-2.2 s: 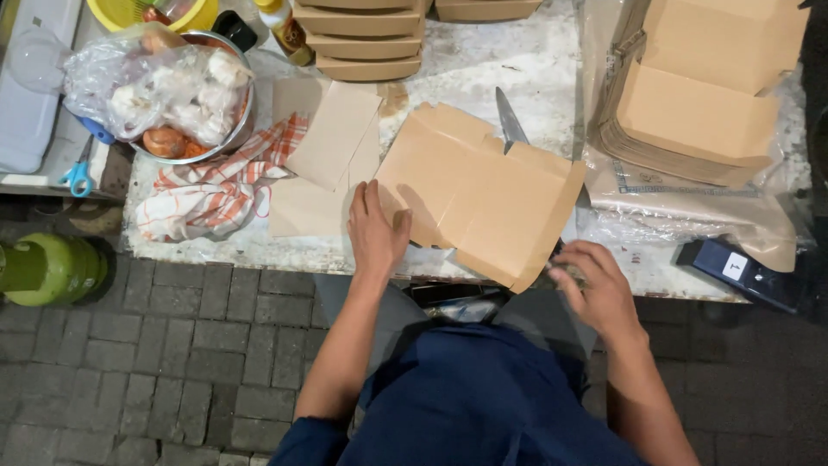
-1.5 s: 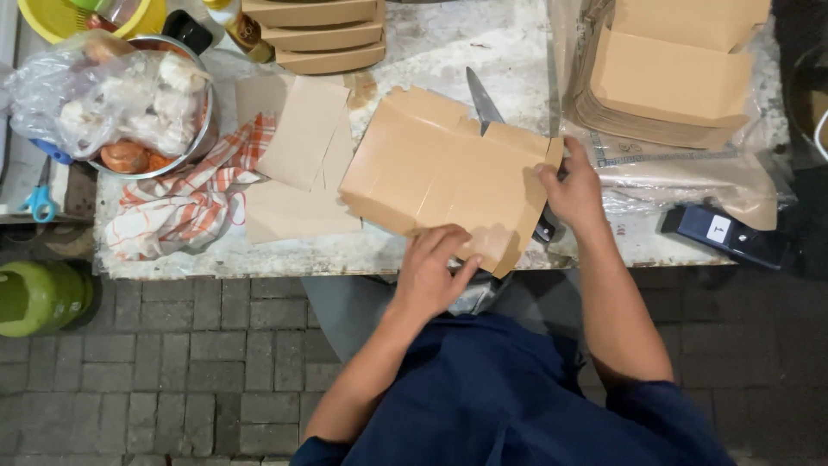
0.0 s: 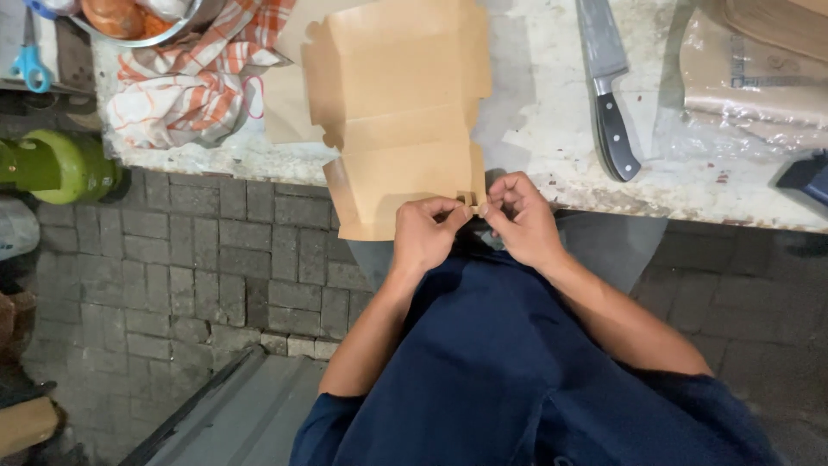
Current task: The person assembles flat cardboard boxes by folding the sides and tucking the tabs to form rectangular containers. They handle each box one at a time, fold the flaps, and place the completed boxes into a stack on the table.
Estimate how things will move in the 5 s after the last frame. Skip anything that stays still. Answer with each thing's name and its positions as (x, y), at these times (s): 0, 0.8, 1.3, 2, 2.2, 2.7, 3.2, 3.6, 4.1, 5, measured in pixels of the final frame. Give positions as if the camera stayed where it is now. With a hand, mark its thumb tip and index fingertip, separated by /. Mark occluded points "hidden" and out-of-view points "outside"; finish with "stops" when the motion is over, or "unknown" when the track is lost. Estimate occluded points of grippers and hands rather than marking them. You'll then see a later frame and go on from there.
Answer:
brown cardboard food box: (399, 119) (381, 137) (373, 138) (390, 129) (389, 130) (436, 104) (433, 94) (430, 140) (430, 153) (438, 177)
left hand: (467, 209)/(467, 210) (463, 225)/(462, 220) (466, 221)/(469, 214) (472, 211)/(473, 208) (483, 200)/(486, 198) (466, 235)/(445, 199) (483, 220)/(480, 217) (539, 184)/(537, 175) (510, 158)/(512, 160) (528, 189)/(525, 170)
right hand: (484, 205)/(493, 194) (474, 221)/(480, 209) (475, 217)/(482, 207) (476, 231)/(484, 221) (479, 226)/(491, 215) (564, 154)/(583, 119) (516, 223)/(511, 205) (511, 206)/(552, 148) (546, 164)/(555, 156) (541, 181)/(544, 184)

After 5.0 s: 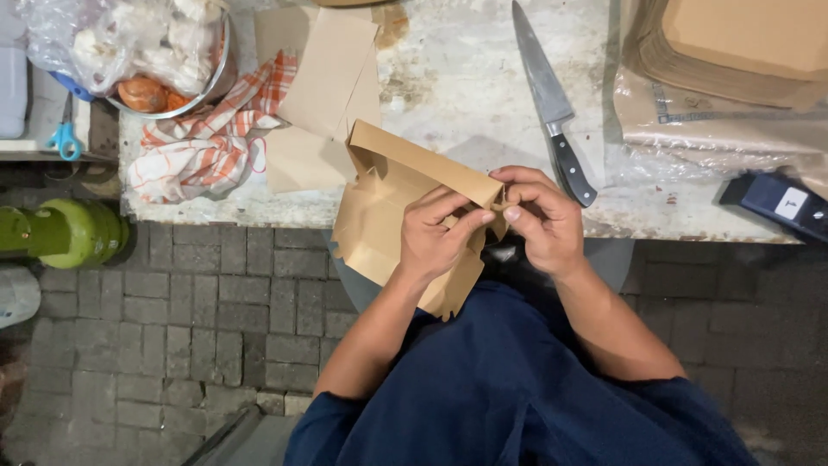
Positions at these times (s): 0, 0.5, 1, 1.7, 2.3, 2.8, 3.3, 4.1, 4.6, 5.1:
brown cardboard food box: (417, 207) (417, 211) (413, 210) (431, 190) (425, 201) (453, 179) (468, 175) (447, 191) (467, 183) (455, 211)
left hand: (493, 212)/(489, 196) (496, 222)/(490, 207) (496, 224)/(491, 211) (503, 219)/(506, 200) (453, 191)/(445, 173) (497, 257)/(485, 223) (464, 225)/(467, 223) (471, 219)/(473, 213) (468, 211)/(470, 208) (464, 217)/(460, 204)
right hand: (503, 204)/(508, 208) (502, 215)/(510, 213) (504, 212)/(503, 208) (520, 177)/(535, 175) (477, 227)/(478, 201) (506, 187)/(516, 187) (529, 189)/(529, 186) (482, 232)/(492, 197) (500, 191)/(483, 195) (488, 228)/(482, 224)

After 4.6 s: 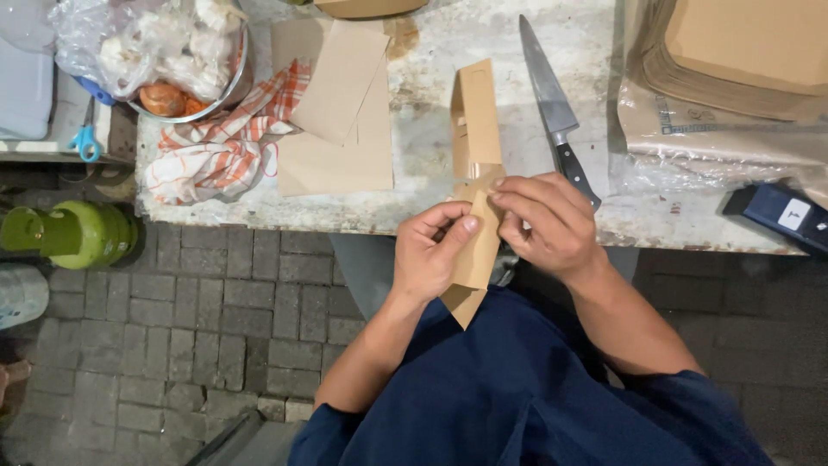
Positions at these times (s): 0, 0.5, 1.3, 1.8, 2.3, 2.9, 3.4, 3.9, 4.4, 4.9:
brown cardboard food box: (475, 188) (463, 215) (420, 159) (409, 172) (397, 172) (399, 178) (403, 184) (391, 198) (387, 174) (392, 207)
left hand: (475, 215)/(477, 212) (471, 221)/(467, 209) (443, 208)/(425, 189) (451, 207)/(429, 184) (462, 220)/(462, 225) (458, 216)/(458, 216) (451, 209)/(443, 194) (457, 218)/(437, 186) (409, 198)/(395, 180) (485, 249)/(425, 182)
right hand: (507, 195)/(490, 199) (495, 231)/(489, 227) (500, 254)/(510, 209) (488, 237)/(500, 227) (493, 218)/(512, 220) (483, 226)/(499, 223) (490, 226)/(503, 190) (464, 223)/(485, 183) (460, 261)/(467, 176) (478, 219)/(497, 196)

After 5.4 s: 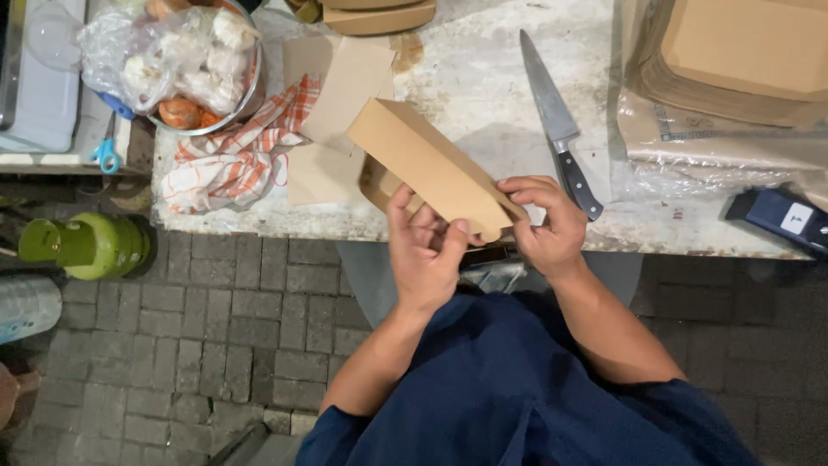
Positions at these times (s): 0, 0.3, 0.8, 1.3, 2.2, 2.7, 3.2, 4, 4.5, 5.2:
brown cardboard food box: (427, 175) (443, 176) (426, 189) (437, 215) (452, 235) (456, 232) (454, 230) (448, 234) (419, 157) (441, 201)
left hand: (463, 222)/(418, 179) (439, 215)/(417, 176) (483, 228)/(458, 184) (473, 229)/(469, 210) (475, 234)/(465, 218) (478, 232)/(468, 216) (478, 227)/(464, 209) (478, 222)/(467, 209) (426, 193)/(400, 174) (437, 203)/(433, 189)
right hand: (507, 200)/(515, 200) (495, 214)/(497, 214) (473, 233)/(474, 198) (486, 210)/(479, 204) (501, 232)/(492, 216) (509, 230)/(498, 218) (510, 240)/(495, 227) (480, 238)/(493, 228) (458, 250)/(495, 193) (506, 203)/(512, 199)

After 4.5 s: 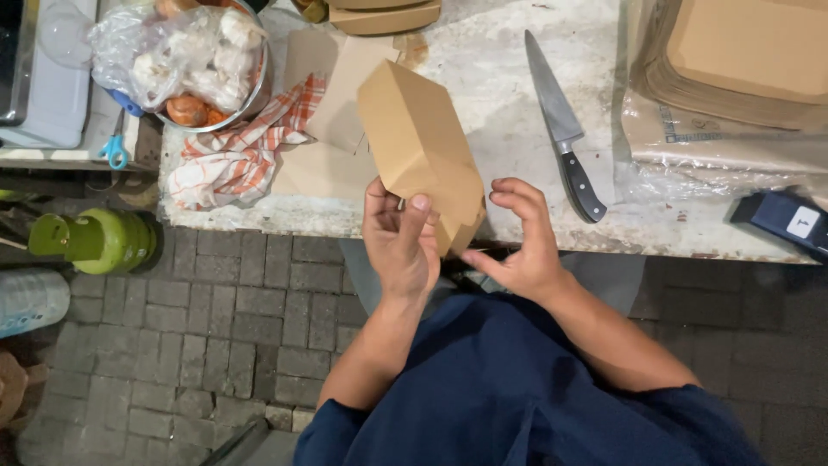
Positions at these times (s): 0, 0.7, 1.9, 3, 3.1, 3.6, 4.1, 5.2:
brown cardboard food box: (420, 155) (443, 199) (408, 207) (468, 159) (480, 151) (500, 144) (507, 150) (514, 153)
left hand: (428, 192)/(402, 172) (439, 202)/(435, 188) (473, 218)/(466, 202) (505, 232)/(513, 233) (523, 244)/(525, 231) (419, 207)/(395, 166) (432, 213)/(403, 174) (473, 228)/(466, 194)
right hand: (459, 248)/(497, 192) (507, 203)/(514, 198) (476, 220)/(491, 210) (523, 199)/(511, 175) (534, 196)/(521, 180) (540, 196)/(538, 161) (519, 209)/(544, 165) (516, 187)/(536, 144)

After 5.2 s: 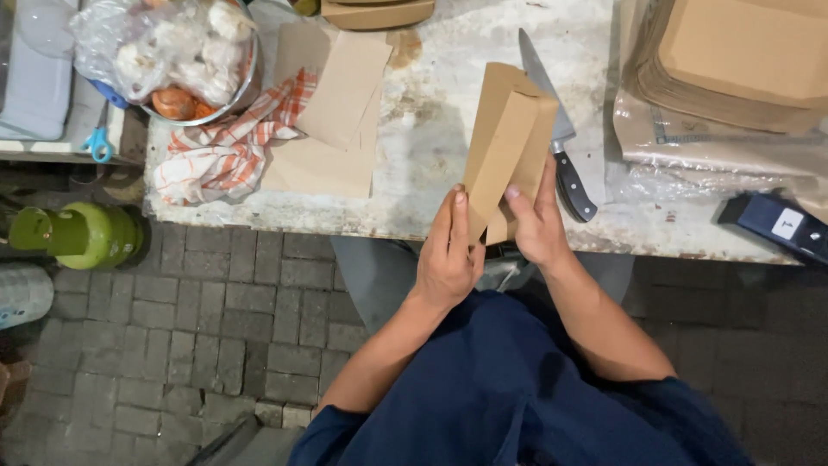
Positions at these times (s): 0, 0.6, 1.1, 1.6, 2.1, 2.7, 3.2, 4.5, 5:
brown cardboard food box: (508, 153) (498, 150) (497, 152) (493, 152) (492, 167) (503, 164) (470, 107) outside outside
left hand: (466, 228)/(460, 193) (462, 229)/(460, 190) (484, 240)/(473, 179) (497, 230)/(482, 186) (493, 246)/(498, 205) (490, 240)/(483, 172) (443, 182)/(441, 113) (475, 194)/(461, 150) (465, 189)/(450, 153)
right hand: (509, 187)/(530, 144) (506, 180)/(515, 145) (516, 169)/(507, 131) (517, 172)/(480, 162) (520, 187)/(484, 185) (496, 198)/(481, 182) (472, 237)/(460, 176) (664, 128)/(672, 105) (699, 85)/(700, 73)

